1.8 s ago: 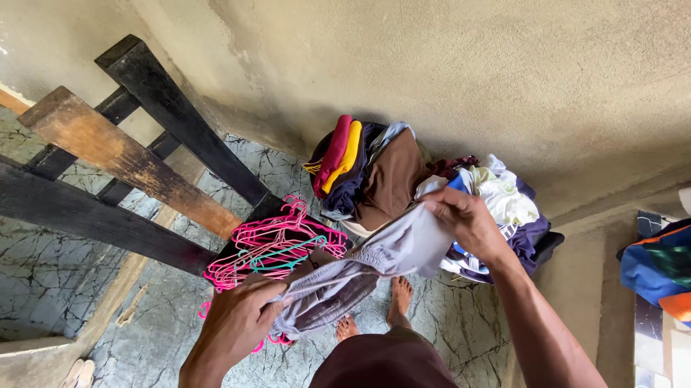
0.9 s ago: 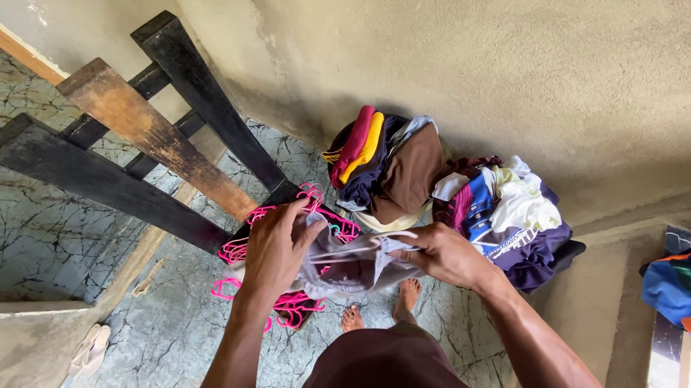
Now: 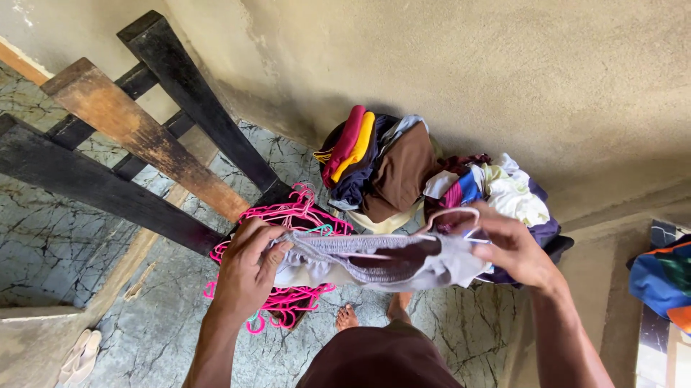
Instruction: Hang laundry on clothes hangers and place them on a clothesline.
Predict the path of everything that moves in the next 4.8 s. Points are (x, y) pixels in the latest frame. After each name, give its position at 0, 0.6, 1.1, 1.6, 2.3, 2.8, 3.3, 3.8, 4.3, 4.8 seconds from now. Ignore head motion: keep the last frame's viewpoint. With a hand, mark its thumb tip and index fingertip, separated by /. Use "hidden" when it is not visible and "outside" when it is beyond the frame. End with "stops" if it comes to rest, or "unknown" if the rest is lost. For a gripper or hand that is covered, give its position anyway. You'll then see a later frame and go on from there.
light grey shorts: (373, 262) (348, 262) (374, 260) (357, 254) (366, 247) (368, 242) (363, 227) (376, 219) (378, 264) (393, 257)
pale pink hanger: (394, 246) (376, 237) (386, 233) (380, 238) (382, 226) (387, 221) (405, 201) (408, 195) (392, 241) (408, 241)
left hand: (288, 243)/(284, 230) (309, 247)/(313, 234) (294, 240)/(302, 219) (288, 237)/(294, 223) (301, 234)/(306, 218) (306, 227)/(308, 214) (250, 211)/(249, 201) (338, 240)/(350, 228) (345, 213)/(321, 212) (331, 264)/(332, 251)
right hand: (471, 252)/(453, 238) (408, 246)/(403, 233) (451, 256)/(445, 236) (421, 248)/(414, 232) (445, 229)/(439, 215) (429, 248)/(426, 214) (462, 208)/(461, 189) (455, 216)/(458, 210) (443, 284)/(432, 248) (459, 201)/(451, 217)

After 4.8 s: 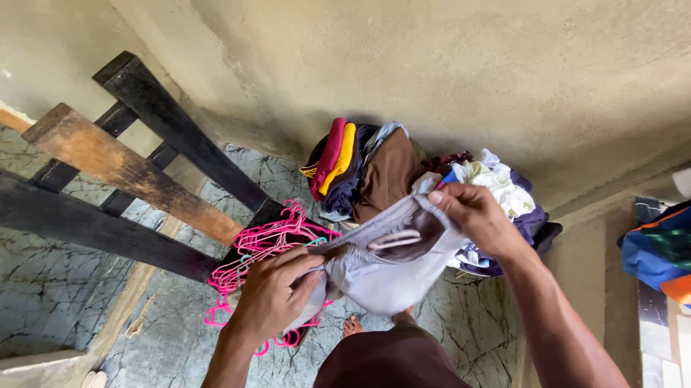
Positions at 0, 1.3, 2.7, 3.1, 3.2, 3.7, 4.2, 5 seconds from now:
light grey shorts: (378, 259) (354, 282) (434, 273) (501, 266) (531, 273) (671, 293) outside outside
pale pink hanger: (391, 241) (313, 240) (438, 249) (551, 250) (590, 262) outside outside outside
left hand: (318, 273)/(319, 260) (325, 251)/(321, 257) (357, 260)/(357, 249) (399, 223)/(396, 215) (426, 207)/(425, 204) (664, 281)/(650, 255) outside outside
right hand: (435, 198)/(430, 213) (414, 218)/(413, 199) (488, 274)/(482, 264) (607, 285)/(609, 286) (649, 298)/(645, 296) outside outside outside

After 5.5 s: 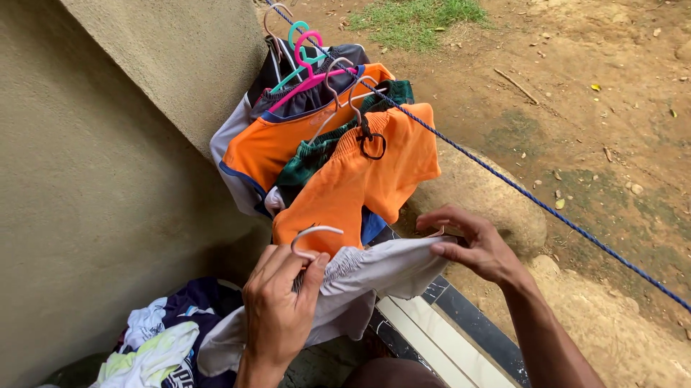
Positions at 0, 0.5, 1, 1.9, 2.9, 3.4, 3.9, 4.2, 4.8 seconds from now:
light grey shorts: (345, 286) (366, 255) (403, 208) (380, 207) (368, 219) (377, 212) (370, 211) (364, 217) (355, 212)
pale pink hanger: (309, 250) (388, 191) (458, 120) (414, 119) (414, 142) (408, 143) stops
left hand: (326, 257)/(314, 262) (370, 195)/(353, 203) (412, 135)/(395, 145) (385, 140)/(370, 145) (330, 182)/(327, 177) (289, 213)/(280, 212) (300, 216)/(297, 211) (296, 223)/(290, 215) (279, 232)/(273, 219)
right hand: (432, 250)/(423, 225) (410, 204)/(411, 187) (447, 147)/(441, 127) (417, 164)/(423, 129) (408, 168)/(407, 149) (436, 143)/(428, 137) (408, 150)/(401, 140) (402, 163)/(397, 147) (408, 175)/(414, 136)

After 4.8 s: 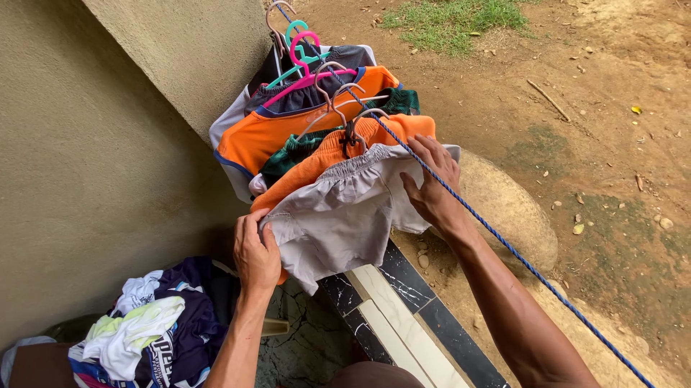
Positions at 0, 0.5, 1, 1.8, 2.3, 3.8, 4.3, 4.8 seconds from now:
light grey shorts: (345, 210) (346, 214) (348, 215) (355, 214) (354, 214) (350, 221) (360, 209) (361, 202)
left hand: (271, 224)/(265, 210) (256, 220)/(257, 210) (299, 196)/(297, 185) (330, 179)/(327, 173) (324, 173)/(322, 172) (309, 225)/(294, 212) (310, 268)/(302, 263) (323, 273)/(306, 267)
right hand: (403, 178)/(411, 139) (418, 158)/(413, 152) (383, 162)/(385, 155) (375, 162)/(379, 149) (368, 167)/(373, 152) (376, 184)/(381, 155) (399, 226)/(408, 211) (357, 250)/(354, 253)

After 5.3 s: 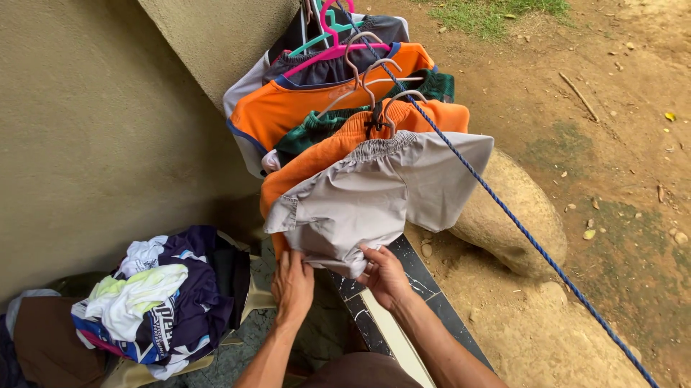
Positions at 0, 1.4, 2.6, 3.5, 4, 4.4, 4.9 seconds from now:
light grey shorts: (369, 194) (384, 193) (384, 203) (390, 199) (386, 210) (438, 201) (438, 201)
left hand: (305, 265)/(300, 259) (354, 183)/(352, 170) (349, 220)/(313, 181) (331, 228)/(317, 198) (301, 227)/(295, 205) (251, 265)/(241, 248) outside/(152, 377)
right hand: (364, 246)/(361, 247) (459, 150)/(468, 116) (427, 180)/(447, 137) (390, 168)/(420, 134) (388, 196)/(414, 167) (333, 253)/(336, 242) (234, 345)/(233, 338)

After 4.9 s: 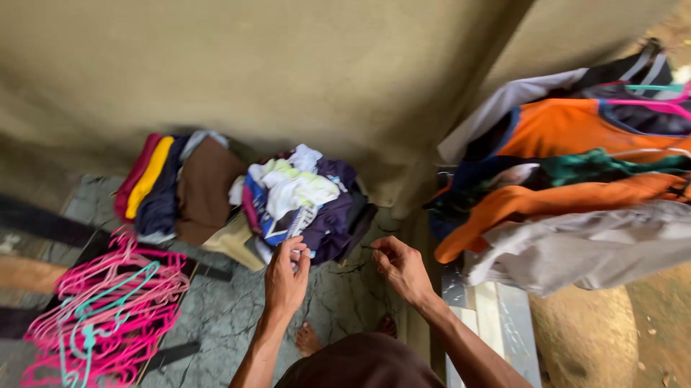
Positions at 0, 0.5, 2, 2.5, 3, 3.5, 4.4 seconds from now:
pale pink hanger: hidden hidden (121, 289) (121, 289) (121, 289) (121, 289) (96, 268)
left hand: (308, 252)/(301, 238) (185, 305)/(172, 294) (122, 308)/(112, 309) (115, 326)/(110, 329) (116, 312)/(114, 317) (117, 290)/(117, 298) (85, 273)/(84, 271)
right hand: (377, 251)/(374, 246) (259, 278)/(259, 268) (167, 259)/(170, 253) (150, 264)/(156, 258) (129, 256)/(128, 244) (158, 267)/(158, 258) (144, 258)/(133, 242)

